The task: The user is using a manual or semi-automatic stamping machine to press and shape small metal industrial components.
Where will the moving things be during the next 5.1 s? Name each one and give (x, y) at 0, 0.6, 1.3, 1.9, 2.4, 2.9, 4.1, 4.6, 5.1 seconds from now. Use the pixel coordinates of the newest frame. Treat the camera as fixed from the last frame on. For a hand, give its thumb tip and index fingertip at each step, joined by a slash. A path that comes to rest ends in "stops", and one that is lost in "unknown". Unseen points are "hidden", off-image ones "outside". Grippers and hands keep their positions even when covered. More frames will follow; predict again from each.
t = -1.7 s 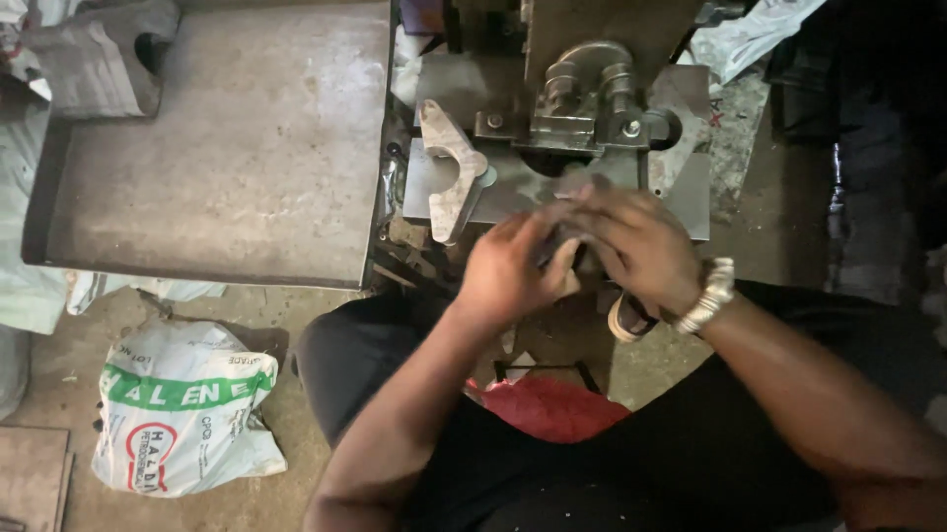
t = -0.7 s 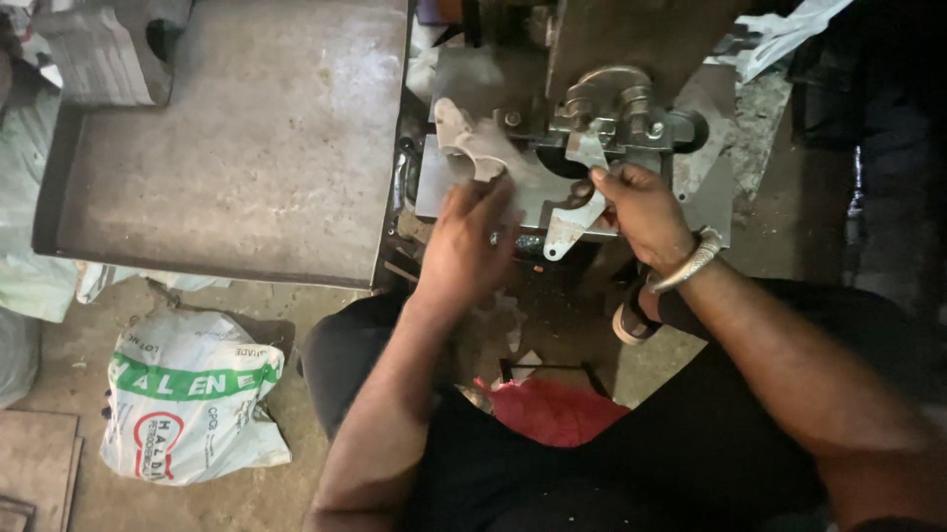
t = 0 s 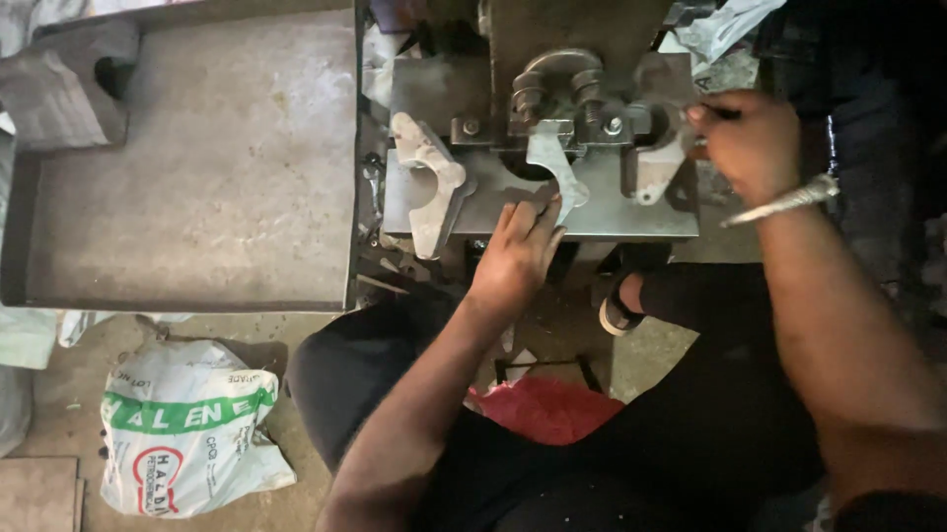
flat notched metal plate: (670, 133) (647, 131) (647, 131) (647, 131) hidden hidden hidden hidden hidden
flat notched metal plate: (559, 174) (557, 176) (555, 205) (557, 200) (649, 178) (656, 138) (664, 142) stops
flat notched metal plate: (440, 180) (440, 180) (440, 180) (440, 180) (552, 180) (555, 182) (539, 220) (555, 212) (551, 201)
left hand: (560, 238)/(555, 201) (559, 237)/(557, 197) (450, 211)/(427, 187) (452, 220)/(442, 183) (557, 237)/(555, 206) (557, 241)/(553, 206) (449, 227)/(431, 201) (454, 230)/(437, 199) (448, 235)/(435, 195)
right hand: (693, 113)/(697, 107) (630, 177)/(633, 154) (566, 189)/(551, 203) (563, 175)/(551, 186) (662, 175)/(668, 168) (681, 116)/(699, 100) (553, 201)/(541, 218) (575, 192)/(560, 203) (568, 175)/(556, 188)

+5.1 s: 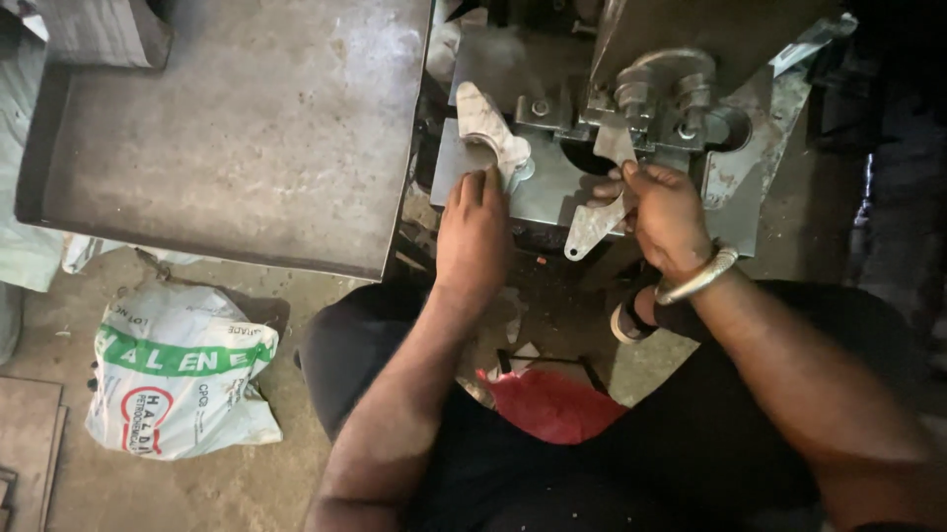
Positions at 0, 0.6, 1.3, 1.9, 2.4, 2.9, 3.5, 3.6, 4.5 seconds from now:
flat notched metal plate: (613, 192) (642, 214) (732, 151) (744, 145) (744, 145) (744, 145) hidden hidden hidden
flat notched metal plate: (497, 140) (625, 184) (627, 169) (623, 172) (612, 196) (610, 193) (750, 174) (749, 167) (741, 138)
flat notched metal plate: hidden (505, 152) (505, 152) (505, 152) (505, 152) (505, 152) (635, 170) (634, 172) (624, 176)
left hand: (496, 214)/(490, 169) (594, 252)/(608, 211) (608, 238)/(614, 201) (607, 238)/(610, 210) (500, 201)/(484, 174) (492, 211)/(487, 166) (621, 232)/(626, 195) (618, 233)/(623, 197) (610, 241)/(617, 193)
right hand: (627, 167)/(612, 180) (655, 200)/(647, 199) (762, 122)/(772, 114) (626, 237)/(612, 197) (626, 174)/(610, 184) (620, 167)/(606, 179) (772, 159)/(775, 159) (783, 140)/(783, 142) (624, 246)/(611, 205)

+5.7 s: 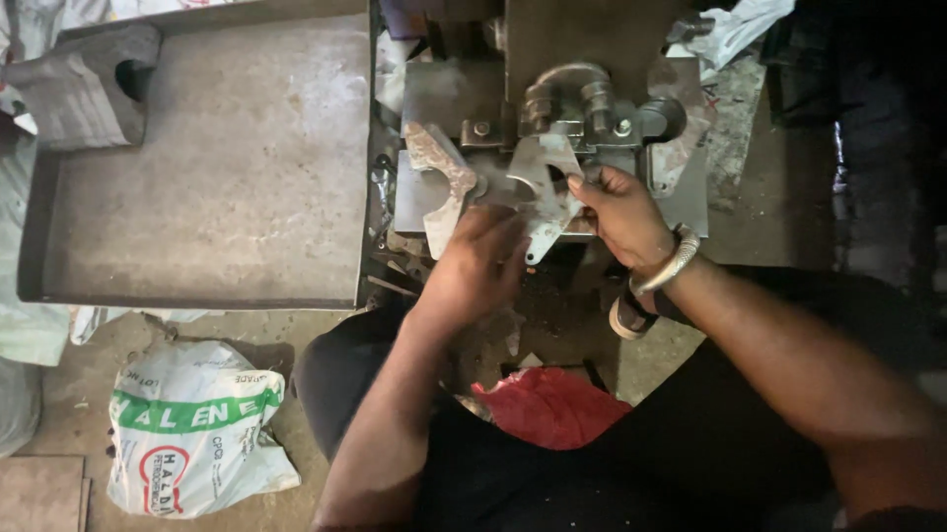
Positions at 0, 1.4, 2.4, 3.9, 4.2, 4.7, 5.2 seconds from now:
flat notched metal plate: (559, 199) (675, 144) (675, 144) hidden hidden hidden hidden
flat notched metal plate: (530, 174) (560, 181) (564, 203) (683, 136) stops
rusty notched metal plate: (450, 180) (450, 180) (450, 180) (569, 174) (556, 252) (568, 203) (565, 198)
flat notched metal plate: hidden hidden hidden (454, 179) (454, 179) (454, 179) (502, 174)
left hand: (519, 241)/(521, 209) (566, 246)/(564, 219) (463, 223)/(451, 188) (576, 239)/(573, 203) (544, 253)/(530, 210) (469, 234)/(451, 200) (491, 226)/(491, 189)
right hand: (577, 180)/(569, 188) (579, 237)/(562, 191) (575, 176)/(563, 189) (601, 227)/(581, 178) (582, 249)/(563, 228) (577, 174)/(563, 189) (576, 178)/(570, 189)

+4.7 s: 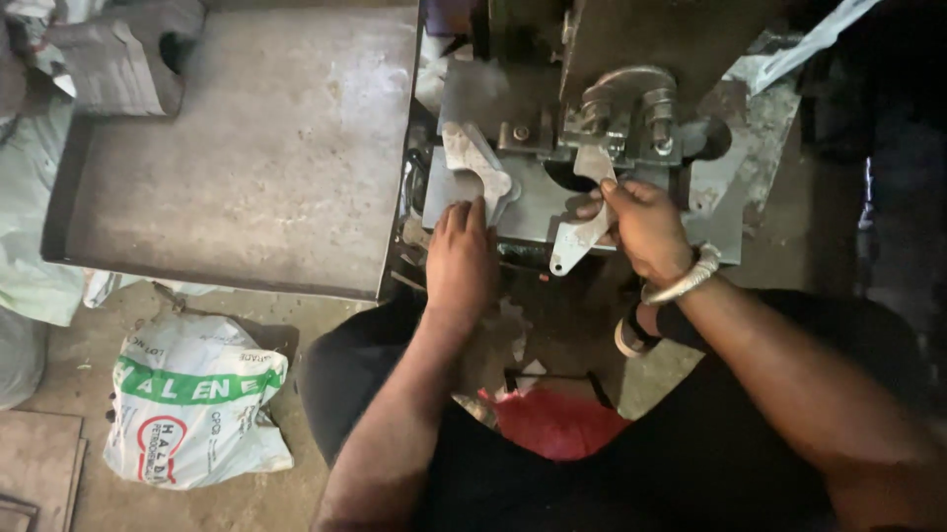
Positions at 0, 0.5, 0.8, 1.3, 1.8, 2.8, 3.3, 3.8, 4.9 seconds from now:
rusty notched metal plate: (595, 208) (593, 203) (646, 209) (712, 160) (722, 157) (722, 157) (722, 157) hidden hidden
flat notched metal plate: (482, 170) (535, 174) (599, 192) (604, 192) (608, 183) (594, 210) (597, 222) (723, 152) (725, 145)
flat notched metal plate: hidden (495, 175) (495, 175) (495, 175) (495, 175) (495, 175) (595, 181) (612, 178) (606, 231)
left hand: (492, 232)/(477, 196) (519, 226)/(523, 188) (584, 243)/(595, 208) (594, 249)/(601, 215) (600, 249)/(607, 217) (487, 227)/(478, 196) (567, 253)/(575, 217) (598, 243)/(601, 204) (522, 216)/(511, 184)
right hand: (605, 180)/(589, 194) (605, 185)/(597, 194) (664, 209)/(665, 198) (739, 129)/(755, 117) (636, 231)/(627, 191) (606, 184)/(589, 197) (618, 200)/(613, 204) (756, 114)/(758, 108) (611, 233)/(598, 227)

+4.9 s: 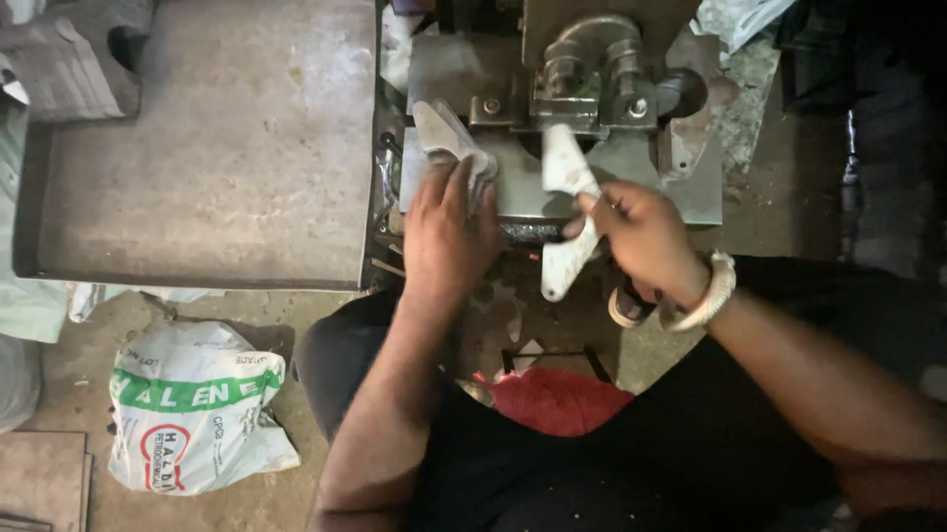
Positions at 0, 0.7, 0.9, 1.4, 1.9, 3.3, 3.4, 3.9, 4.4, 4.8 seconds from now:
flat notched metal plate: (576, 210) (565, 176) (565, 178) (706, 134) (687, 126) (687, 126) (687, 126) hidden hidden hidden
flat notched metal plate: (462, 148) (462, 148) (459, 142) (587, 158) (588, 157) (565, 188) (563, 187) (658, 163) (686, 127) (694, 111)
flat notched metal plate: hidden hidden hidden (459, 165) (459, 165) (459, 165) (452, 152) (573, 159) (580, 169) (579, 166)
left hand: (492, 201)/(478, 169) (458, 207)/(447, 174) (472, 201)/(465, 163) (577, 222)/(576, 185) (574, 225)/(572, 189) (468, 214)/(452, 182) (465, 210)/(452, 178) (568, 225)/(574, 190) (570, 230)/(575, 200) (576, 227)/(579, 188)
right hand: (585, 212)/(573, 207) (576, 153)/(565, 165) (583, 163)/(575, 166) (727, 126)/(722, 127) (711, 93)/(726, 80) (576, 159)/(565, 173) (577, 158)/(565, 173) (671, 166)/(669, 165) (711, 85)/(720, 76) (639, 180)/(632, 144)

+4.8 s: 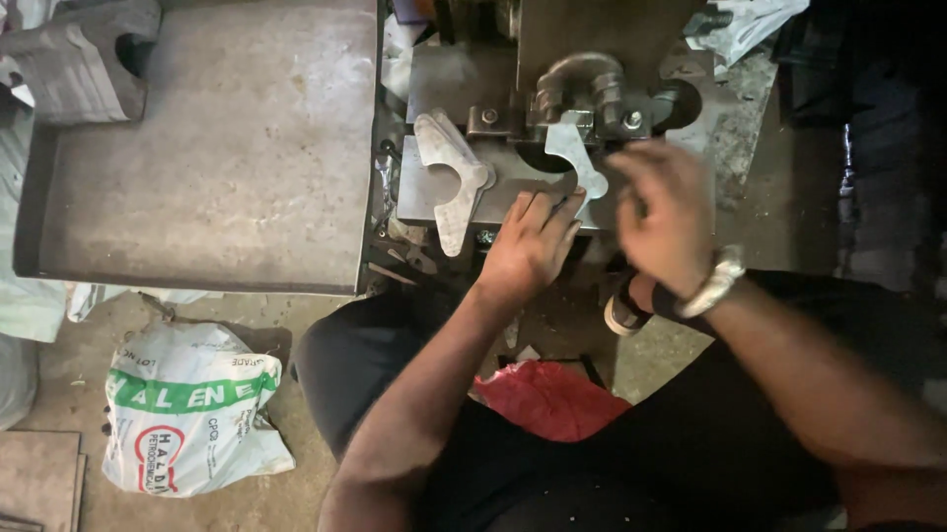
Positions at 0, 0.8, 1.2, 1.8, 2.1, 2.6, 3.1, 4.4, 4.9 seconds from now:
flat notched metal plate: (579, 168) (565, 183) (562, 181) (676, 164) (705, 131) (694, 129) (682, 126) hidden hidden
flat notched metal plate: (459, 179) (459, 179) (452, 160) (571, 175) (577, 163) (575, 168) (550, 216) (660, 164) (706, 119)
flat notched metal plate: hidden hidden hidden (464, 171) (464, 171) (464, 171) (464, 171) (535, 177) (575, 173)
left hand: (576, 230)/(579, 191) (471, 221)/(447, 183) (471, 221)/(459, 183) (565, 233)/(570, 200) (572, 221)/(572, 188) (573, 223)/(572, 188) (520, 240)/(502, 190) (513, 229)/(522, 195) (569, 228)/(571, 194)
right hand: (638, 183)/(632, 147) (573, 160)/(562, 175) (572, 158)/(562, 172) (684, 163)/(684, 163) (728, 95)/(730, 92) (689, 119)/(705, 96) (576, 232)/(572, 231) (676, 159)/(670, 162) (736, 92)/(733, 88)

